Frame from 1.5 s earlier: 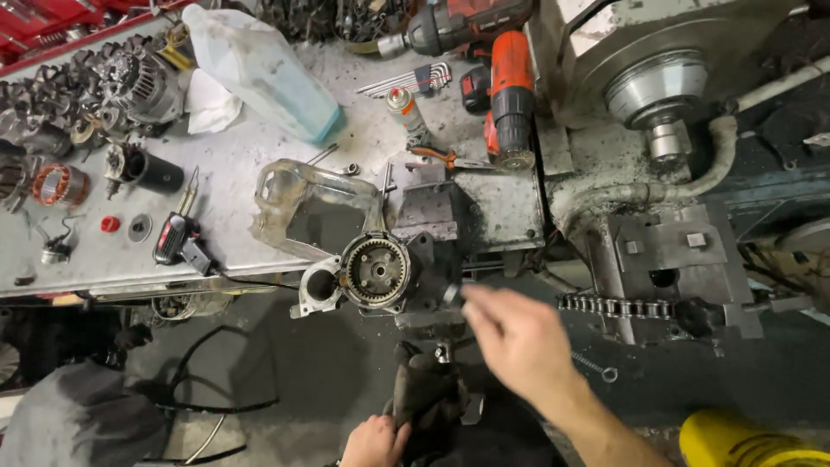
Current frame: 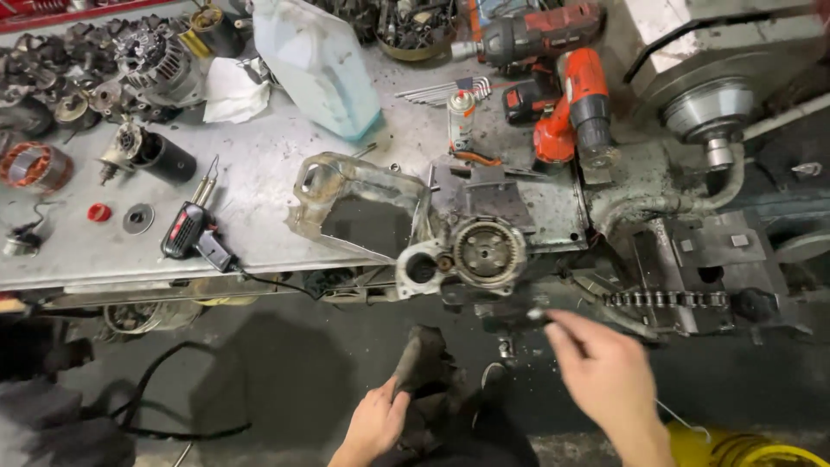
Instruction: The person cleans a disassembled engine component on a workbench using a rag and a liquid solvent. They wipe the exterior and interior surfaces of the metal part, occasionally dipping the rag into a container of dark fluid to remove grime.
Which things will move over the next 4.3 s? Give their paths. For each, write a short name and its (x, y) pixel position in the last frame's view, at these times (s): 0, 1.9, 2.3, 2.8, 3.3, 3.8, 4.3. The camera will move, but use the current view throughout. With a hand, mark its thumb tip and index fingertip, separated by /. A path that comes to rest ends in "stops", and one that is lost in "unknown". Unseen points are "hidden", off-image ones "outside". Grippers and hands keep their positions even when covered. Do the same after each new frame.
wire-handled cleaning brush: (555, 324) (356, 252) (364, 204) (368, 219) stops
dark dirty rag: (428, 383) (266, 278) (249, 223) (268, 171) stops
metal starter housing with ring gear: (472, 257) (472, 257) (472, 257) (472, 257) (472, 257) (472, 257) (474, 239)
left hand: (403, 394)/(398, 376) (190, 262)/(192, 262) (217, 162)/(214, 168) (282, 186)/(287, 161) (344, 238)/(357, 218) (402, 290)/(440, 206) (411, 283)/(447, 213)
right hand: (550, 327)/(551, 311) (347, 273)/(368, 238) (350, 229)/(370, 196) (331, 258)/(361, 233) (464, 359)/(465, 351) (535, 333)/(519, 323) (560, 326)/(546, 321)

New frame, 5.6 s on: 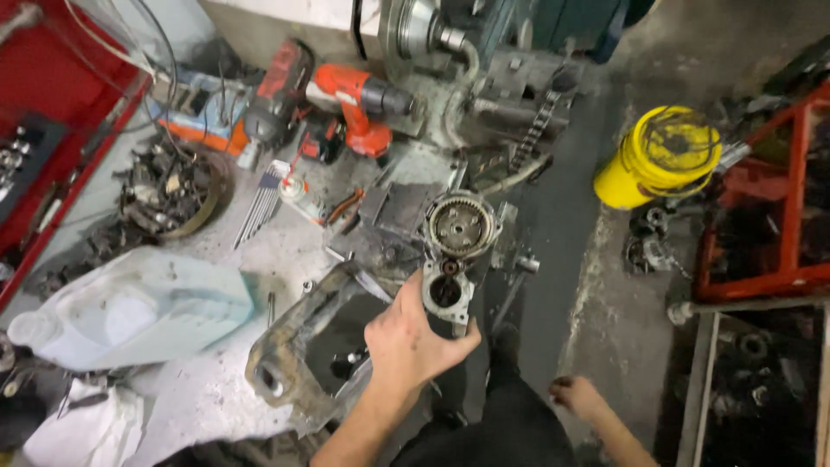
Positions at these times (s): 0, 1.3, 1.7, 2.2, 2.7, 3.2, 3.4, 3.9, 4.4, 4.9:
metal starter housing with ring gear: (456, 246) (460, 242) (464, 234) (466, 241) (468, 233) (475, 221) (474, 224) (464, 237) (459, 239) (464, 234)
steel vise handle: (510, 296) (528, 266) (527, 264) (517, 307) (516, 277) (520, 280) (529, 282) (529, 261) stops
left hand: (471, 317)/(419, 262) (471, 310)/(419, 262) (477, 308)/(427, 255) (481, 310)/(427, 261) (494, 301)/(434, 259) (503, 278)/(442, 250) (499, 289)/(439, 258) (489, 308)/(432, 261) (485, 318)/(427, 263) (486, 326)/(437, 263)
right hand: (547, 385)/(550, 389) (572, 258)/(574, 271) (540, 265)/(534, 282) (539, 281)/(521, 294) (512, 305)/(509, 306) (522, 297)/(515, 297) (524, 301)/(517, 296) (508, 329)/(512, 314) (482, 309)/(470, 313) (484, 300)/(477, 300)

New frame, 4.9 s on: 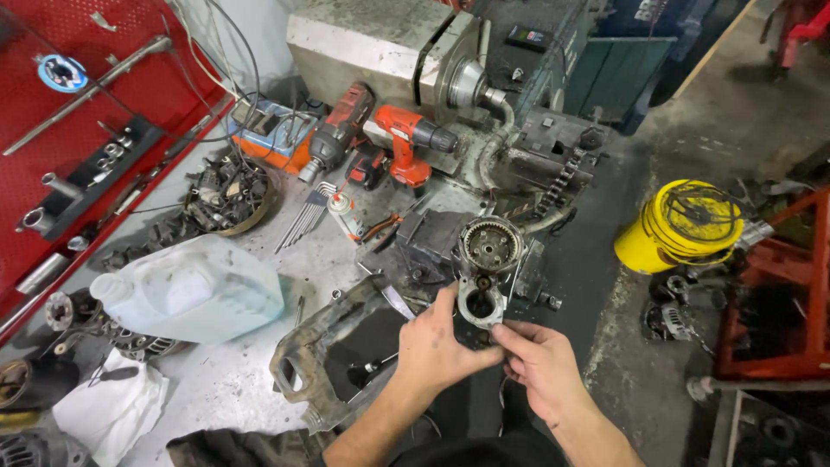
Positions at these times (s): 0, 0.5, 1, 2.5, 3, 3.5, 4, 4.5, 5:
wire-handled cleaning brush: (386, 359) (386, 359) (386, 359) (386, 359) (386, 359) (386, 359) (386, 359) (386, 359) (349, 377)
metal starter housing with ring gear: (488, 265) (504, 248) (504, 239) (495, 228) (498, 236) (503, 240) (495, 245) (509, 252) (509, 252)
left hand: (499, 350)/(461, 287) (524, 336)/(480, 296) (516, 328)/(487, 297) (477, 257)/(471, 182) (488, 266)/(462, 200) (493, 268)/(469, 202) (491, 281)/(458, 205) (332, 349)/(310, 329) (253, 446)/(238, 440)
right hand: (500, 329)/(494, 330) (535, 309)/(525, 312) (542, 288)/(537, 289) (563, 263)/(552, 263) (575, 246)/(563, 240) (569, 260)/(564, 250) (572, 259)/(565, 251) (574, 292)/(577, 287) (401, 361)/(399, 351)

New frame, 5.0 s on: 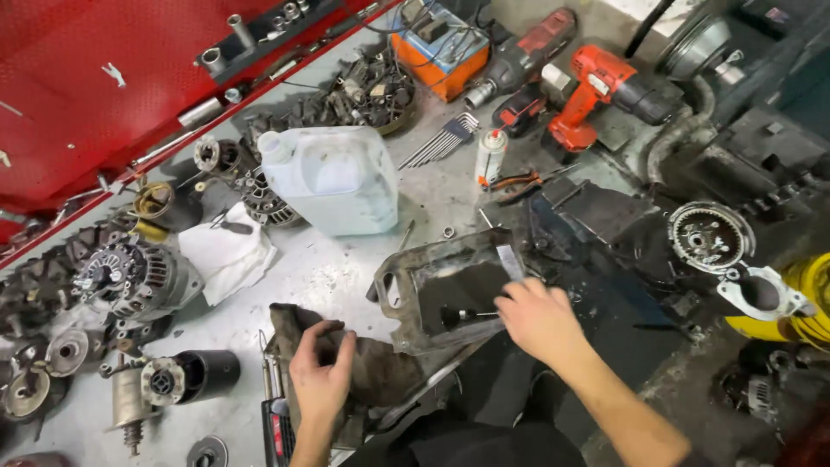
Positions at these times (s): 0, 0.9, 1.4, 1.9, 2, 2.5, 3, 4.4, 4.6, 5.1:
wire-handled cleaning brush: (488, 314) (503, 294) (511, 310) (507, 321) (480, 316) (453, 331) (477, 330) (747, 303) (750, 301) outside
left hand: (350, 337)/(337, 326) (448, 366)/(442, 358) (501, 365)/(504, 368) (463, 338)/(469, 340) (446, 336)/(450, 332) (410, 349)/(399, 332) (434, 316)/(432, 310) (557, 305)/(584, 268) (554, 315)/(574, 276) (597, 374)/(593, 325)
right hand: (504, 317)/(504, 308) (494, 305)/(493, 309) (492, 311)/(488, 319) (485, 331)/(484, 338) (494, 347)/(492, 349) (583, 404)/(576, 404) (584, 403)/(574, 409) (566, 419)/(559, 424) (573, 430)/(568, 438) (611, 449)/(605, 453)

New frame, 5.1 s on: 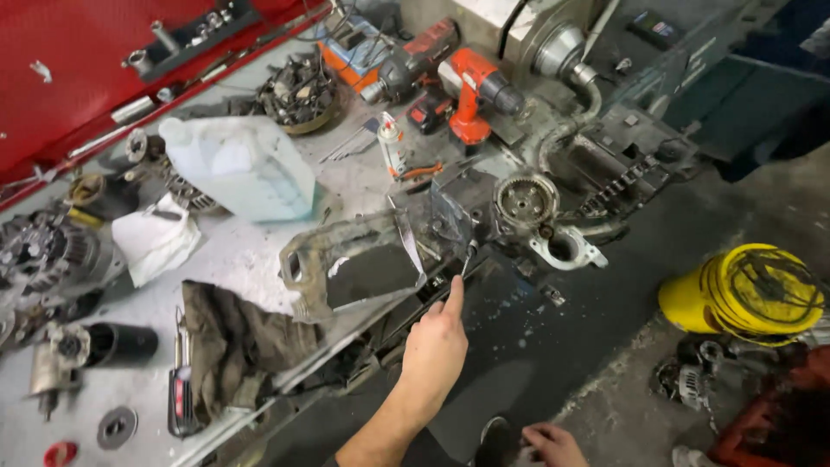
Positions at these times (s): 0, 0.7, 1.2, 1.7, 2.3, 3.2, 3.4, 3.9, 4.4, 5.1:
wire-handled cleaning brush: (464, 269) (476, 279) (480, 276) (480, 281) (496, 281) (385, 305) (373, 315) (339, 317) (317, 310) (308, 313)
steel vise handle: (554, 297) (520, 327) (519, 323) (555, 301) (555, 309) (581, 279) (591, 260) (523, 318) (580, 268) (521, 321)
left hand: (452, 323)/(452, 280) (467, 334)/(464, 292) (465, 330)/(466, 289) (466, 330)/(467, 291) (475, 330)/(481, 288) (378, 345)/(374, 319) (368, 353)/(364, 326) (333, 353)/(330, 334) (309, 342)/(309, 327) (296, 346)/(298, 331)
right hand: (528, 426)/(525, 430) (491, 341)/(485, 335) (594, 269)/(576, 265) (620, 309)/(600, 291) (565, 343)/(554, 314) (601, 309)/(598, 279) (596, 285)/(597, 252) (513, 345)/(501, 324) (645, 294)/(637, 259) (491, 351)/(490, 329)

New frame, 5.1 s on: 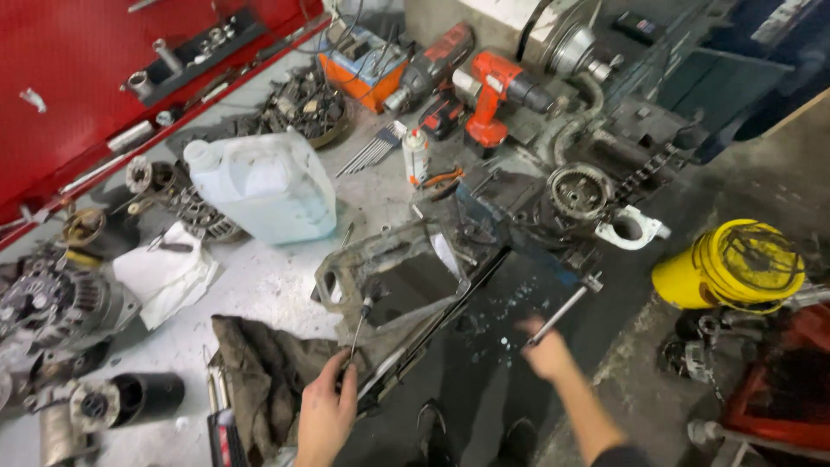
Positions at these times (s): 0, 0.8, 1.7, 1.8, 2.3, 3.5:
wire-handled cleaning brush: (357, 332) (358, 331) (434, 306) (432, 299) (449, 282) (518, 267)
steel vise handle: (560, 314) (591, 294) stops
left hand: (352, 367)/(348, 352) (352, 364)/(350, 347) (353, 368)/(345, 361) (338, 375)/(331, 370) (369, 371)/(366, 367) (378, 379)/(379, 375)
right hand: (527, 348)/(522, 326) (595, 315)/(573, 309) (441, 309)/(449, 311) (447, 305)/(448, 305) (417, 292)/(418, 294) (520, 266)/(526, 281)

